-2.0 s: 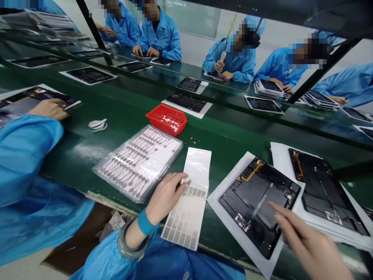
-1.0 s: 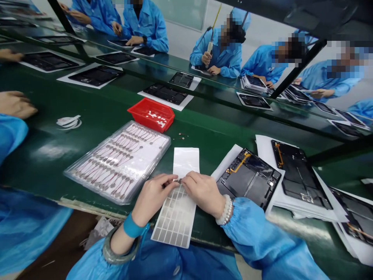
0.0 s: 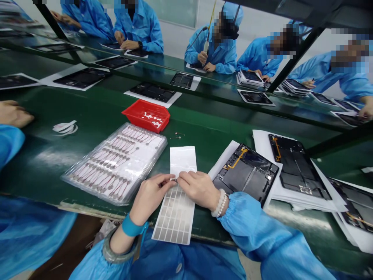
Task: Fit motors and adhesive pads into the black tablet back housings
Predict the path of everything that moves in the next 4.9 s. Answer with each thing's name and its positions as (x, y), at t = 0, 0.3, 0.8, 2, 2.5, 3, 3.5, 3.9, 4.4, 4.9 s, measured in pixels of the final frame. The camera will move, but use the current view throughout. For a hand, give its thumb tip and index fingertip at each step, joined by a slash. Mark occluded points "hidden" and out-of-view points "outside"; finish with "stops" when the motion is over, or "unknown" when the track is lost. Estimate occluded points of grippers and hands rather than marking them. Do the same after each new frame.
black tablet back housing on white paper: (246, 177) (239, 187) (239, 202) (233, 201) (233, 201) (233, 202) (233, 202) (235, 202) stops
white sheet of adhesive pads: (177, 195) (176, 186) stops
small grey adhesive pad: (175, 180) hidden hidden (214, 213) (214, 212) (213, 213) (213, 211) hidden hidden hidden
left hand: (176, 178)/(176, 178) (194, 209)/(194, 189) (219, 238)/(223, 239) (210, 230)/(212, 222) (209, 230)/(212, 222) (208, 230)/(212, 224) (206, 235)/(213, 226) (213, 227)/(214, 222) (215, 228)/(216, 220) (213, 225)/(214, 222)
right hand: (178, 183)/(179, 184) (247, 155)/(247, 147) (255, 167)/(257, 154) (217, 208)/(216, 215) (216, 208)/(216, 215) (216, 207)/(216, 215) (225, 198)/(223, 196) (228, 196)/(225, 195) stops

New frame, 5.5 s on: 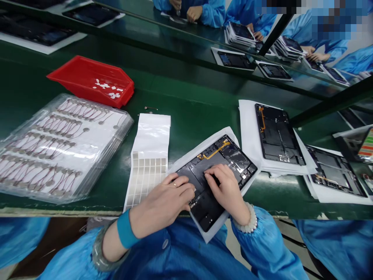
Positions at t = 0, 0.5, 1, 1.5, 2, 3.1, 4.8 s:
black tablet back housing on white paper: (214, 180) (212, 190) (185, 202) (185, 202) (185, 202) (216, 181) (236, 65)
coin motor with thin wires: hidden hidden hidden (42, 169) (51, 166) (248, 177) hidden
left hand: (190, 203)/(192, 200) (65, 191)/(80, 185) (90, 123)/(85, 126) (33, 170)/(57, 167) (29, 178)/(57, 170) (209, 229)/(211, 213) unknown
right hand: (208, 174)/(205, 176) (208, 178)/(206, 181) (155, 172)/(159, 178) outside/(49, 181) (53, 177)/(65, 178) (250, 175)/(248, 180) (273, 60)/(267, 65)

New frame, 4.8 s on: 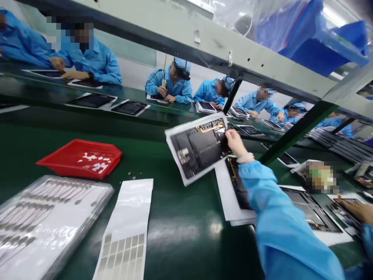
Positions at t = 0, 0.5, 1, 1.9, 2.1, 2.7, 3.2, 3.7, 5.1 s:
black tablet back housing on white paper: (199, 148) (103, 154) stops
black tablet back housing on white paper: (238, 183) (238, 183) (249, 182) (243, 188) (244, 188) (235, 231) (191, 278) (188, 272) (188, 272)
white sheet of adhesive pads: (127, 237) (127, 237) (127, 237) (127, 237) (127, 237) (127, 237) (123, 253) (124, 270) (126, 275)
small grey adhesive pad: hidden hidden hidden hidden hidden hidden hidden (108, 252) (104, 260)
right hand: (225, 134)/(223, 136) (237, 150)/(239, 150) (264, 179)/(262, 180) (250, 180)/(252, 180) (249, 179)/(251, 178) (256, 229)/(248, 217) outside/(208, 275) (112, 253)/(114, 250) (106, 268)/(110, 267)

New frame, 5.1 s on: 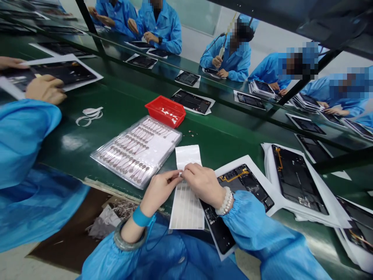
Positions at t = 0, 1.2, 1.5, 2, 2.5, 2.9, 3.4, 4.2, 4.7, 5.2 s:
white sheet of adhesive pads: (188, 189) (192, 174) stops
small grey adhesive pad: (181, 173) (212, 208) stops
left hand: (182, 176)/(184, 173) (207, 212)/(210, 213) (206, 213)/(210, 213) (209, 220)/(213, 219) (211, 220)/(213, 217) (214, 219)/(216, 216) (217, 221)/(213, 213) (212, 225)/(213, 213) (145, 148)/(145, 149) (134, 139)/(138, 141)
right hand: (184, 177)/(183, 179) (216, 205)/(216, 210) (216, 204)/(216, 211) (217, 204)/(216, 210) (231, 195)/(227, 191) (232, 195)/(227, 194) (232, 195)/(227, 196) (232, 196)/(227, 198) (231, 196)/(227, 196) (182, 180)/(184, 188)

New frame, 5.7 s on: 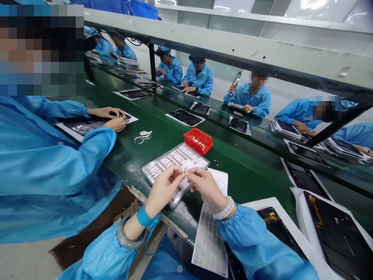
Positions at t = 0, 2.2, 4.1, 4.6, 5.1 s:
black tablet back housing on white paper: (269, 237) (255, 248) (224, 140) stops
black tablet back housing on white paper: (306, 179) (306, 179) (306, 179) (265, 156) (293, 183)
coin motor with thin wires: (185, 171) (295, 263) hidden hidden hidden
left hand: (184, 174)/(184, 175) outside unknown
right hand: (185, 173)/(185, 177) (297, 273)/(302, 273) (281, 179)/(279, 178) (278, 162)/(281, 163) (314, 195)/(305, 192)

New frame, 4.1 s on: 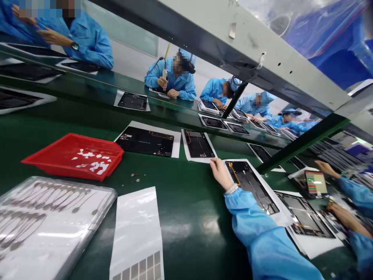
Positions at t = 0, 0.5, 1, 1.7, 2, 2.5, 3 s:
black tablet back housing on white paper: (198, 144) (195, 143) (218, 171) (223, 249) (223, 249) (223, 249) (215, 258)
white sheet of adhesive pads: (138, 249) (138, 249) (138, 249) (139, 277) (143, 276) outside (140, 267)
small grey adhesive pad: hidden hidden hidden hidden (155, 263) (200, 237) (209, 252)
right hand: (211, 162)/(210, 161) (207, 144)/(209, 143) (233, 174)/(227, 171) (179, 273)/(174, 276) (164, 260)/(162, 255) (200, 241)/(195, 243) (210, 253)/(209, 256)

